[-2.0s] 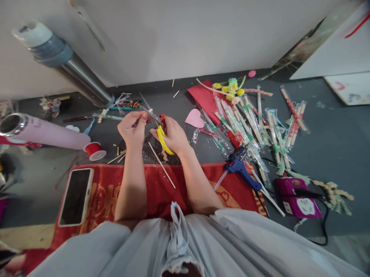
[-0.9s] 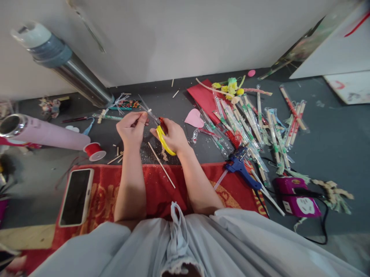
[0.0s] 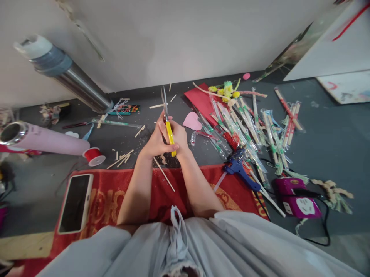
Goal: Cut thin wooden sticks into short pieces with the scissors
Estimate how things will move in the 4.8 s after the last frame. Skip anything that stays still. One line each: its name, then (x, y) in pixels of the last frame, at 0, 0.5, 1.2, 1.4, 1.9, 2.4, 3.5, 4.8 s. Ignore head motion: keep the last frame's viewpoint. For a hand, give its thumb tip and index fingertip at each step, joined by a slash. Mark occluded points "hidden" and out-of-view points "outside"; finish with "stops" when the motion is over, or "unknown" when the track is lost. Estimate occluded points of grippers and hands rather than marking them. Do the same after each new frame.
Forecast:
yellow and red handled scissors: (167, 121) (165, 121) (157, 129) (157, 129) (157, 129) (158, 130) (170, 121) (158, 129)
short thin wooden stick: (158, 105) (154, 107) (145, 118) (145, 118) (146, 118) (148, 118) (162, 106) (147, 119)
left hand: (177, 151)/(171, 114) (167, 139)/(159, 108) (143, 121)/(145, 126) (142, 120)/(144, 127) (143, 120)/(146, 127) (146, 120)/(146, 132) (179, 151)/(170, 112) (145, 120)/(147, 124)
right hand: (157, 121)/(162, 130) (154, 125)/(162, 128) (146, 136)/(158, 127) (146, 136)/(157, 127) (147, 135)/(157, 126) (147, 134)/(158, 130) (160, 121)/(163, 130) (148, 135)/(159, 126)

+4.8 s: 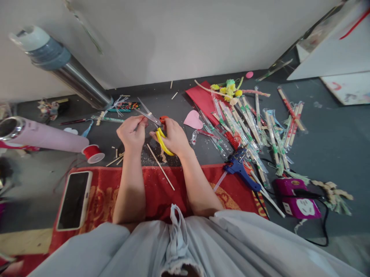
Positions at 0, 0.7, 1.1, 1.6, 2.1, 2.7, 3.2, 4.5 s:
yellow and red handled scissors: (158, 127) (159, 127) (159, 128) (158, 128) (158, 129) (158, 127) (172, 118) (162, 123)
short thin wooden stick: (147, 116) (148, 117) (148, 117) (147, 117) (147, 119) (147, 115) (164, 104) (149, 112)
left hand: (146, 117)/(147, 121) (146, 118)/(147, 127) (146, 118)/(146, 130) (145, 117)/(145, 130) (147, 118)/(145, 133) (146, 115)/(149, 122) (175, 152)/(172, 112) (153, 118)/(148, 108)
right hand: (149, 132)/(159, 124) (148, 134)/(159, 124) (151, 133)/(159, 126) (150, 132)/(159, 126) (147, 136)/(158, 127) (148, 131)/(158, 125) (161, 119)/(163, 125) (153, 125)/(162, 125)

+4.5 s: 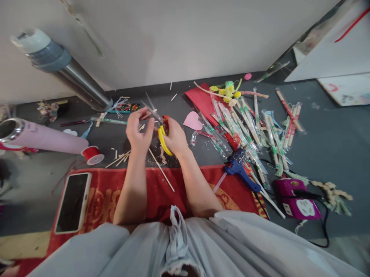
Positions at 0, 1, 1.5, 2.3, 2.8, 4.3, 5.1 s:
short thin wooden stick: (149, 113) (145, 119) (144, 119) stops
left hand: (152, 120)/(148, 109) (143, 121)/(143, 121) (144, 119)/(143, 119) (147, 119)/(152, 121) (147, 119)/(152, 120) (145, 119)/(144, 132) (145, 118)/(145, 125)
right hand: (152, 127)/(162, 126) (146, 138)/(156, 126) (145, 139)/(156, 125) (146, 140)/(157, 128) (145, 140)/(157, 128) (146, 138)/(157, 128) (146, 134)/(157, 128)

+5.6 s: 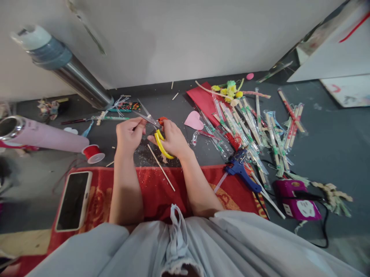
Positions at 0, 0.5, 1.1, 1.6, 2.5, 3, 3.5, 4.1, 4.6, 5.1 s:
left hand: (146, 119)/(144, 134) (147, 119)/(143, 134) (148, 120)/(146, 132) (149, 119)/(147, 131) (145, 121)/(144, 131) (148, 119)/(147, 129) (148, 119)/(145, 131) (148, 120)/(150, 128) (148, 118)/(148, 126) (145, 118)/(146, 129)

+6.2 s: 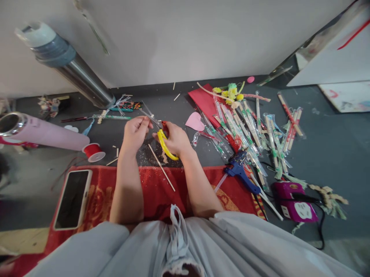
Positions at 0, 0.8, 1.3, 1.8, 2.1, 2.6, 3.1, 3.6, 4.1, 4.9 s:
yellow and red handled scissors: (160, 129) (160, 127) (159, 128) (159, 129) (159, 130) (160, 129) (160, 130) (179, 117) stops
short thin wooden stick: hidden (151, 116) (151, 117) (149, 118) (150, 118) (150, 120) (149, 120) (172, 104) stops
right hand: (150, 135)/(161, 130) (148, 136)/(160, 128) (147, 138)/(159, 129) (148, 135)/(158, 130) (148, 135)/(159, 132) (148, 139)/(158, 128) (148, 136)/(159, 130) (168, 117)/(167, 123) (167, 118)/(169, 127) (167, 119)/(168, 127)

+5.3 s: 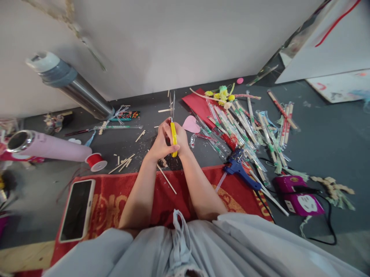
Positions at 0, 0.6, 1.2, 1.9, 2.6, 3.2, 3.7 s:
yellow and red handled scissors: (172, 122) (160, 130) (160, 130) stops
short thin wooden stick: (165, 111) (147, 122) stops
left hand: (176, 149)/(171, 120) (149, 125)/(150, 124) (149, 126)/(148, 125) (148, 126)/(146, 126) (146, 125)/(145, 125) (146, 126)/(145, 127) (145, 125)/(145, 131)
right hand: (163, 123)/(166, 131) (152, 135)/(161, 129) (152, 136)/(162, 129) (154, 137)/(161, 126) (156, 140)/(163, 130) stops

